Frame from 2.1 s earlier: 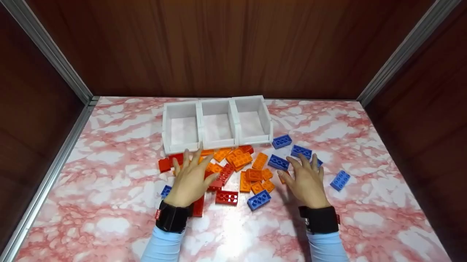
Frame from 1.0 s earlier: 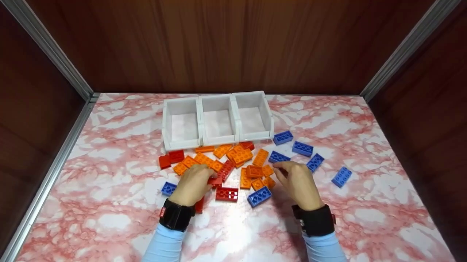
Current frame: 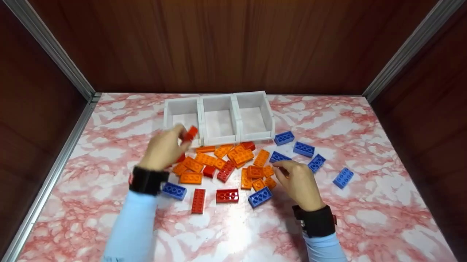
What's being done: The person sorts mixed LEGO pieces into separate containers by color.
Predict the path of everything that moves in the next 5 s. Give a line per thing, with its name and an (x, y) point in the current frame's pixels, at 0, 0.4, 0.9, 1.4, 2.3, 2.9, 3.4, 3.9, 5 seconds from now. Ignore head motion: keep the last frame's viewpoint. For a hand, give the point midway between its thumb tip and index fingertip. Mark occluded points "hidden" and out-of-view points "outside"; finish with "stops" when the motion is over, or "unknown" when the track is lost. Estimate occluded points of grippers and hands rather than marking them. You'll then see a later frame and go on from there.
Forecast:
red LEGO brick: (190, 134) (183, 114) (190, 119) (192, 126) (183, 131) stops
red LEGO brick: (227, 196) (227, 196) (227, 196) (227, 196) (224, 196) (223, 198) (225, 196) (231, 152) (184, 121)
left hand: (194, 140) (186, 117) (191, 121) (192, 123) (210, 139) (213, 153) (219, 166) (202, 157) (196, 152)
right hand: (276, 165) (277, 165) (278, 165) (271, 167) (228, 191) (227, 196) (230, 194) (232, 152) (190, 119)

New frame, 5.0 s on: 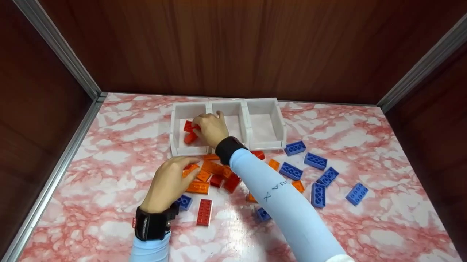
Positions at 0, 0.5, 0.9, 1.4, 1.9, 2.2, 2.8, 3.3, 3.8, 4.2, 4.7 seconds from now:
red LEGO brick: (232, 183) (232, 183) (232, 183) (232, 183) (232, 183) (238, 179) (242, 184) (222, 165) (193, 136) (193, 116) (194, 116)
left hand: (205, 162) (206, 164) (214, 170) (228, 180) (242, 182) (241, 181) (241, 181) (227, 164) (199, 134) (196, 115) (200, 113)
right hand: (198, 125) (210, 123) (249, 149) (288, 185) (304, 192) (313, 188) (326, 200) (330, 203) stops

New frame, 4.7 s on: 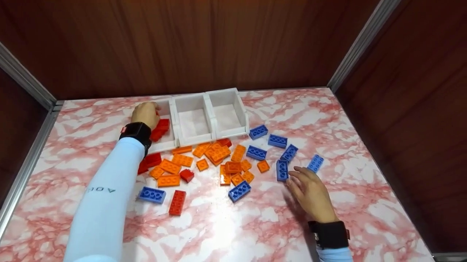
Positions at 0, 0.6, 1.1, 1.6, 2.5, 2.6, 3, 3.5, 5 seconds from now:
blue LEGO brick: (282, 170) (282, 170) (282, 170) (282, 171) (277, 160) (275, 152) (253, 126) (229, 121) (224, 121)
left hand: (163, 110) (183, 128) (203, 172) (218, 204) (216, 201) (214, 200) (212, 197) (206, 197) (209, 194)
right hand: (292, 174) (288, 171) (290, 171) (286, 171) (281, 159) (280, 153) (259, 127) (234, 120) (253, 164)

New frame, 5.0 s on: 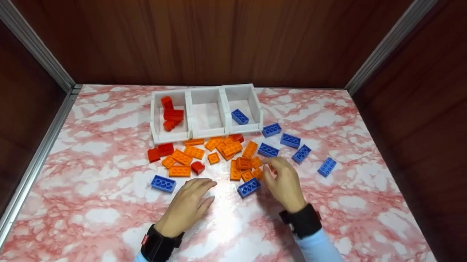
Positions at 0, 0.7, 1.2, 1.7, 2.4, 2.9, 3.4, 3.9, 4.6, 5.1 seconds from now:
blue LEGO brick: (249, 188) (247, 189) (250, 191) (260, 178) (243, 117) (234, 112) stops
orange LEGO brick: (180, 171) (180, 171) (180, 171) (180, 171) (180, 171) (180, 171) (180, 171) (180, 171) (185, 175) (190, 165)
left hand: (220, 188) (223, 188) (209, 182) (194, 170) (190, 168) (189, 168) (193, 166) (190, 164) (188, 171) (193, 161)
right hand: (266, 162) (253, 185) (255, 188) (264, 176) (251, 117) (244, 112) (249, 119) (261, 162) (261, 199) (266, 203)

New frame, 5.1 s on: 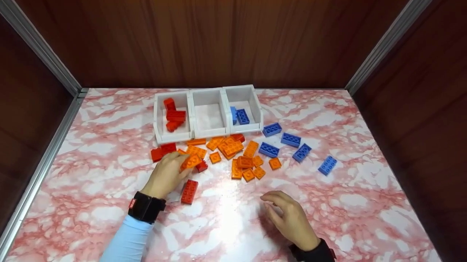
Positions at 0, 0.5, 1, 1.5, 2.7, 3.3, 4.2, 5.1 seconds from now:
orange LEGO brick: (191, 162) (199, 135) (212, 115) (219, 119) (210, 122) stops
orange LEGO brick: (245, 162) (245, 162) (245, 162) (245, 162) (245, 162) (245, 162) (245, 162) (236, 140)
left hand: (195, 160) (204, 133) (211, 114) (219, 109) (214, 142) (202, 172) (202, 193) (192, 180)
right hand: (266, 200) (270, 200) (278, 200) (281, 199) (278, 199) (273, 194) (253, 160) (235, 141)

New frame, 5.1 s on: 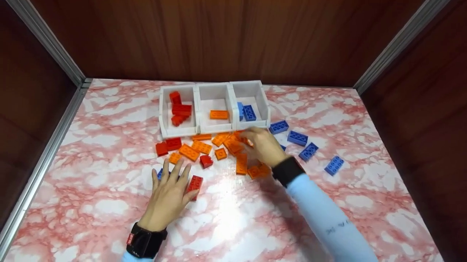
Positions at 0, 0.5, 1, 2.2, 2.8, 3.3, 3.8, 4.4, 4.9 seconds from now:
orange LEGO brick: (243, 137) (217, 115) stops
red LEGO brick: (194, 188) (194, 188) (194, 188) (195, 186) (197, 186) (192, 174) (180, 128) (186, 120) (189, 123)
left hand: (198, 176) (195, 172) (194, 171) (201, 179) (201, 183) (197, 170) (183, 126) (188, 114) (192, 114)
right hand: (242, 138) (221, 120) (224, 122) (287, 166) (293, 177) (293, 185) (294, 187) (300, 186) (303, 185)

